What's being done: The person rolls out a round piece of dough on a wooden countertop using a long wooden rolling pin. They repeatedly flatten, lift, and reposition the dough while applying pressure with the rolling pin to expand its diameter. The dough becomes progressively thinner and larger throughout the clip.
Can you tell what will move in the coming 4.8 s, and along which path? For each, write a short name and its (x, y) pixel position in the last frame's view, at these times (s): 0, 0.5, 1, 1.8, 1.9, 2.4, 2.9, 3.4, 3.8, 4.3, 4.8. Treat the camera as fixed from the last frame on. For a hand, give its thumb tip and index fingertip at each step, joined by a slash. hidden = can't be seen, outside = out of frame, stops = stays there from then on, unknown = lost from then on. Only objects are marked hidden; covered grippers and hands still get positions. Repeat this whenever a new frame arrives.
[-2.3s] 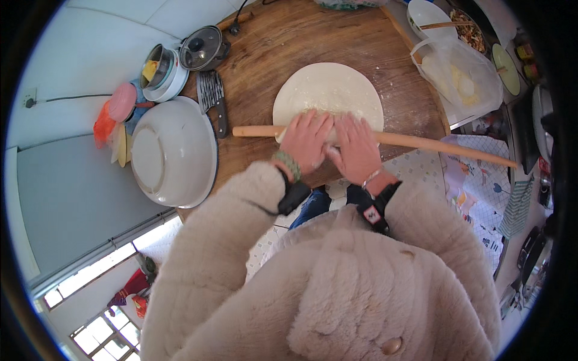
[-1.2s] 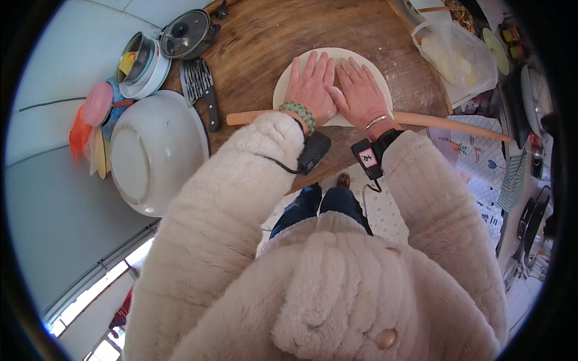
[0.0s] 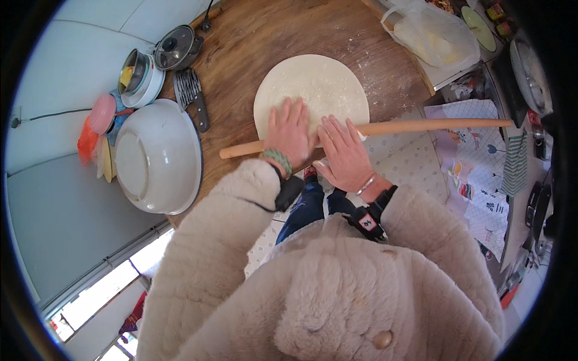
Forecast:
long wooden rolling pin: (368, 129) (368, 99) (398, 111) (409, 83) (409, 82) (397, 123) (406, 96) (410, 80) (400, 125) (394, 95) (393, 65)
round sheet of dough: (312, 99) (311, 83) (356, 82) (369, 58) (369, 57) (356, 99) (365, 71) (370, 58) (345, 112) (347, 82) (356, 52)
left hand: (311, 130)/(303, 104) (306, 114)/(293, 85) (369, 91)/(361, 64) (374, 63)/(364, 47) (376, 59)/(366, 44) (358, 102)/(350, 80) (369, 69)/(362, 63) (365, 61)/(363, 50) (355, 93)/(343, 88) (337, 96)/(338, 61) (351, 70)/(345, 40)
right hand: (314, 162)/(320, 126) (313, 107)/(317, 78) (375, 120)/(385, 90) (394, 69)/(400, 68) (395, 65)/(401, 66) (374, 105)/(384, 104) (381, 81)/(386, 71) (379, 66)/(385, 55) (352, 102)/(365, 96) (353, 101)/(365, 76) (368, 67)/(375, 46)

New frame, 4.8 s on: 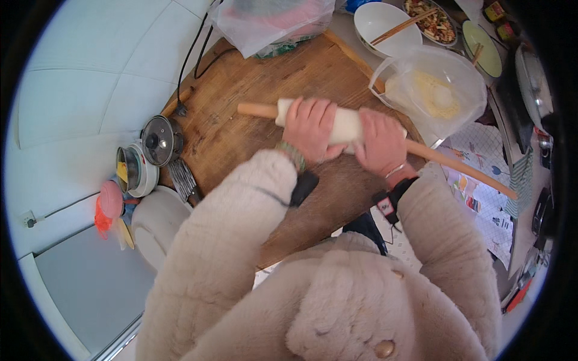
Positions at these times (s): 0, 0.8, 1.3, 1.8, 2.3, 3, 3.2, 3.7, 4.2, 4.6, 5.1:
long wooden rolling pin: (385, 136) (399, 182) (414, 141) (417, 112) (393, 185) (395, 165) (398, 163) (411, 125) (399, 200) (400, 186) (410, 150)
round sheet of dough: (342, 125) (354, 170) (364, 125) (364, 98) (339, 174) (343, 155) (360, 141) (370, 111) (346, 191) (351, 175) (363, 140)
left hand: (339, 146)/(329, 114) (356, 181)/(356, 154) (359, 129)/(357, 96) (350, 94)/(332, 77) (332, 173)/(319, 154) (348, 156)/(340, 138) (369, 140)/(362, 123) (374, 125)/(367, 96) (358, 192)/(349, 169) (348, 189)/(350, 158) (363, 147)/(357, 118)
right hand: (357, 141)/(364, 115) (362, 185)/(371, 158) (377, 136)/(384, 111) (382, 105)/(391, 93) (352, 183)/(362, 161) (358, 165)/(364, 144) (383, 162)/(391, 142) (393, 119)/(399, 108) (371, 190)/(379, 175) (365, 193)/(375, 170) (383, 151)/(397, 122)

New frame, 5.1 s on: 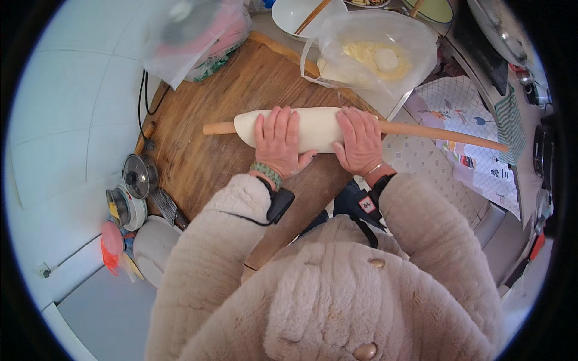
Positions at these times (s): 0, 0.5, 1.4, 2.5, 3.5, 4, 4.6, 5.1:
long wooden rolling pin: (361, 125) (367, 148) (332, 133) (341, 168) (355, 110) (296, 169) (295, 159) (270, 142)
round sheet of dough: (309, 129) (312, 155) (290, 131) (298, 165) (295, 89) (290, 122) (283, 140) (255, 149)
left hand: (313, 136)/(297, 110) (309, 155)/(291, 143) (278, 142)/(263, 116) (310, 180)/(293, 151) (265, 82)/(248, 56) (301, 175)/(293, 153) (299, 209)/(297, 204) (236, 195)/(227, 186)
right hand: (333, 134)/(338, 101) (334, 153)/(339, 135) (302, 145)/(295, 113) (316, 178)/(315, 150) (325, 113)/(336, 79) (374, 203)/(369, 191) (385, 186)/(379, 175) (364, 153)/(357, 137)

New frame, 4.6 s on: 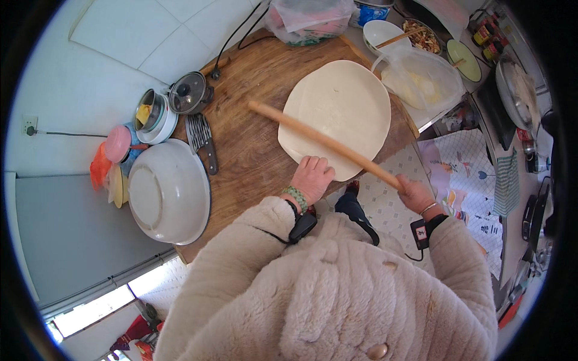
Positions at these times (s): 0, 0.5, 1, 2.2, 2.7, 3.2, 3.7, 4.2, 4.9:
long wooden rolling pin: (332, 143) (319, 120) (312, 138) (300, 142) (292, 142) stops
round sheet of dough: (335, 118) (309, 116) stops
left hand: (326, 180)/(327, 174) (274, 148)/(271, 136) (280, 152)/(273, 128) stops
right hand: (399, 191)/(397, 179) (391, 155)/(390, 139) (367, 125)/(364, 116) (312, 82)/(317, 64) (294, 91)/(296, 70) (278, 102)/(279, 80) (275, 109)/(274, 85) (285, 98)/(284, 76) (271, 113)/(267, 92)

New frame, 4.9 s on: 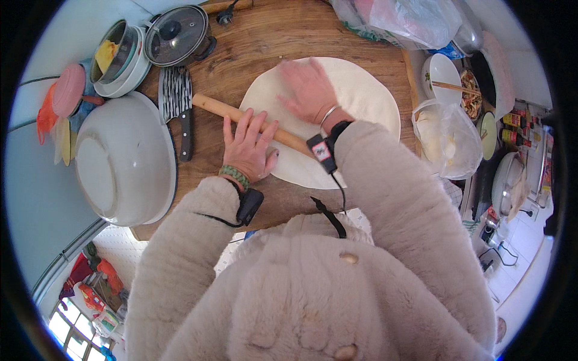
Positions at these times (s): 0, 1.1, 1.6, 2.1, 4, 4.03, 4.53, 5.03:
long wooden rolling pin: (296, 143) (295, 140) (296, 141) (335, 161) (305, 148) (305, 147) (360, 139) (374, 135)
round sheet of dough: (319, 121) (319, 121) (319, 121) (319, 121) (319, 121) (319, 121) (321, 121) (330, 100)
left hand: (273, 153)/(276, 122) (276, 154)/(279, 124) (273, 153)/(277, 123) (261, 144)/(264, 115) (259, 141)/(241, 111) (258, 141)/(240, 110) (278, 156)/(266, 144) (339, 79)/(337, 69)
right hand: (280, 96)/(284, 66) (286, 96)/(291, 65) (303, 93)/(308, 63) (368, 110)/(374, 89) (349, 158)/(344, 128) (345, 165)/(338, 137) (401, 174)/(399, 157) (413, 163)/(406, 142)

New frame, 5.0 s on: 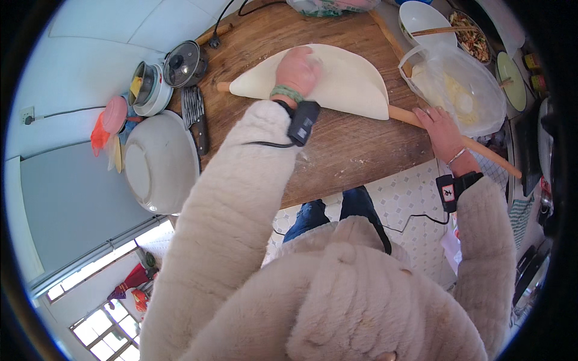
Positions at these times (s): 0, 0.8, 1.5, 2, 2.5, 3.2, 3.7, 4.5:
long wooden rolling pin: (377, 108) (353, 118) (349, 175) (372, 159) (406, 173) (375, 194) (390, 128) (359, 176)
round sheet of dough: (316, 83) (308, 90) (300, 124) (308, 122) (372, 124) (333, 149) (347, 103) (321, 158)
left hand: (314, 60)/(314, 54) (313, 101)/(313, 73) (305, 190)/(306, 156) (299, 164)/(299, 134) (367, 168)/(368, 148) (316, 182)/(314, 153) (346, 114)/(335, 91) (327, 166)/(328, 146)
right hand: (430, 130)/(413, 106) (315, 108)/(322, 84) (293, 194)/(308, 158) (302, 172)/(301, 149) (377, 170)/(386, 149) (322, 200)/(323, 180) (358, 121)/(376, 96) (332, 167)/(345, 146)

